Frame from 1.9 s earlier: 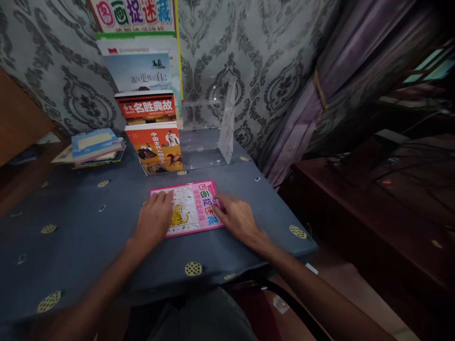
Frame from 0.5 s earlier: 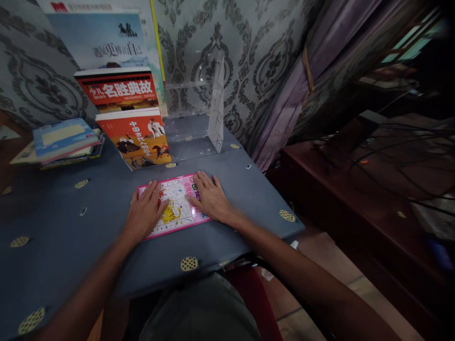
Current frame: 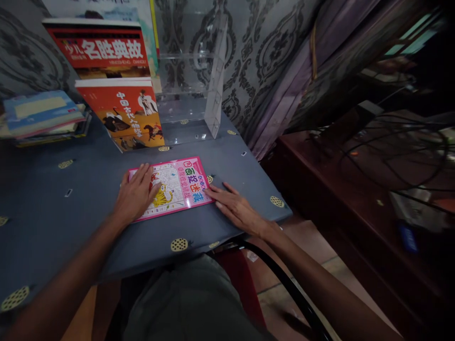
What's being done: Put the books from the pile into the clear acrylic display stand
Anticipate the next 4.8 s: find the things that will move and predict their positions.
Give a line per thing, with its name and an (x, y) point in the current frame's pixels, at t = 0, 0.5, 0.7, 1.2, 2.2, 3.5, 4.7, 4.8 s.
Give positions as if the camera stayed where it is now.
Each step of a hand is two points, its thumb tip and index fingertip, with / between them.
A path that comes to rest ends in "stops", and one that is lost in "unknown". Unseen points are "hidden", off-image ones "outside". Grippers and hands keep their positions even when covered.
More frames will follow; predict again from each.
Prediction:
pink picture puzzle book: (168, 188) (169, 189) (168, 190) (177, 205) (176, 206) (173, 195) stops
left hand: (157, 183)/(154, 169) (159, 184)/(154, 170) (157, 184)/(151, 171) (165, 210)/(154, 217) (182, 178)/(184, 169) (175, 217)/(188, 205) (174, 230)/(186, 216) (174, 231)/(186, 215)
right hand: (216, 204)/(202, 188) (216, 208)/(203, 204) (216, 200)/(202, 199) (199, 171)/(185, 168) (215, 252)/(205, 232) (209, 230)/(200, 225) (174, 181)/(172, 166) (176, 177)/(177, 162)

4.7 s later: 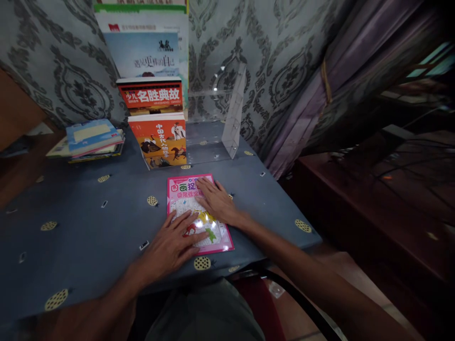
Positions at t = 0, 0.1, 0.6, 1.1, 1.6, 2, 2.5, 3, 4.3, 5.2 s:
left hand: (197, 248)/(208, 234) (197, 248)/(208, 233) (181, 209)/(175, 191) (180, 185)/(177, 187) (177, 182)/(176, 183) (175, 180)/(176, 182) (171, 180)/(177, 184) (175, 188)/(171, 177) (194, 193)/(189, 178) (207, 235)/(235, 234)
right hand: (195, 198)/(194, 183) (198, 194)/(198, 180) (198, 192)/(201, 178) (201, 189)/(204, 175) (212, 174)/(205, 174) (214, 170)/(206, 176) (214, 170)/(204, 176) (209, 175)/(204, 175) (207, 169)/(200, 164) (213, 163)/(202, 163)

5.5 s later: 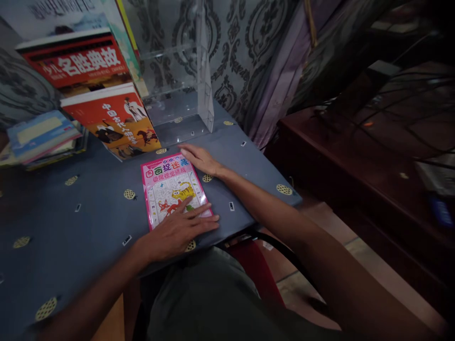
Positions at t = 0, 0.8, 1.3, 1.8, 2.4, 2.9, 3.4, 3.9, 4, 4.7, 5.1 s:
pink picture puzzle book: (175, 190) (174, 194) (175, 194) (178, 186) (183, 172) (179, 174) (167, 154) (180, 77) (180, 80) (187, 96) (192, 93)
left hand: (192, 233)/(220, 228) (160, 198)/(164, 184) (143, 187)/(137, 179) (149, 184)/(149, 177) (141, 162)/(152, 158) (149, 183)/(155, 183) (151, 169)/(152, 169) (154, 88)/(159, 96) (155, 91)/(160, 96) (155, 110)/(160, 110) (155, 114)/(160, 118)
right hand: (179, 150)/(174, 148) (202, 222)/(192, 194) (207, 227)/(195, 195) (208, 218)/(197, 179) (210, 185)/(198, 170) (209, 172)/(200, 174) unknown

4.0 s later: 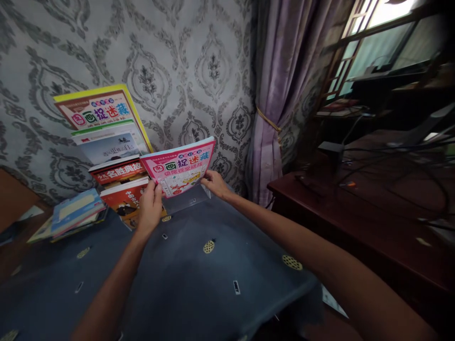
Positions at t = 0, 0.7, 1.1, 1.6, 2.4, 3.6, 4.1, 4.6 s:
pink picture puzzle book: (180, 171) (186, 178) (189, 177) (189, 183) (186, 183) hidden (190, 183) (191, 190)
left hand: (162, 184)/(165, 184) (162, 190)/(166, 189) (162, 193)/(166, 195) (168, 195)/(172, 196) (170, 194)/(171, 192) (186, 210)/(183, 198) unknown
right hand: (201, 180)/(194, 176) (201, 187)/(199, 186) (199, 188)/(199, 184) (200, 186)/(202, 181) (206, 185)/(204, 171) unknown

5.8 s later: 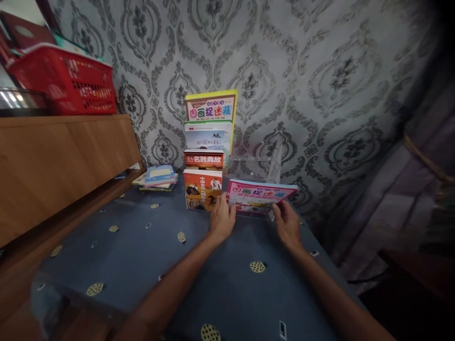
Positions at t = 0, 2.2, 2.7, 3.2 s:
pink picture puzzle book: (257, 199) (276, 111) (276, 104) (282, 101)
left hand: (233, 205)/(229, 192) (248, 112)/(249, 108) (251, 105)/(251, 103) (261, 102)/(262, 102)
right hand: (274, 203)/(271, 203) (303, 112)/(296, 113) (297, 108)/(292, 108) (297, 103)/(292, 104)

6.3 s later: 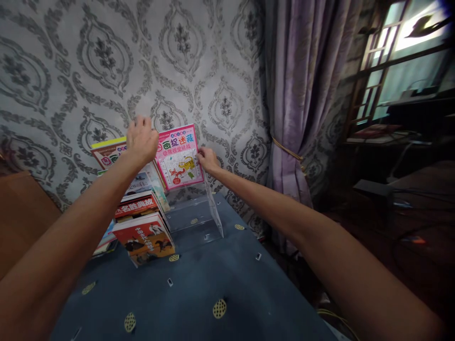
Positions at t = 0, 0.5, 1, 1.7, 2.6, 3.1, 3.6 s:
left hand: (156, 138)/(157, 138) (154, 137)/(154, 132) (151, 137)/(153, 135) (150, 137)/(153, 136) (156, 140)/(156, 135) (159, 142)/(158, 136) (159, 147)/(158, 140)

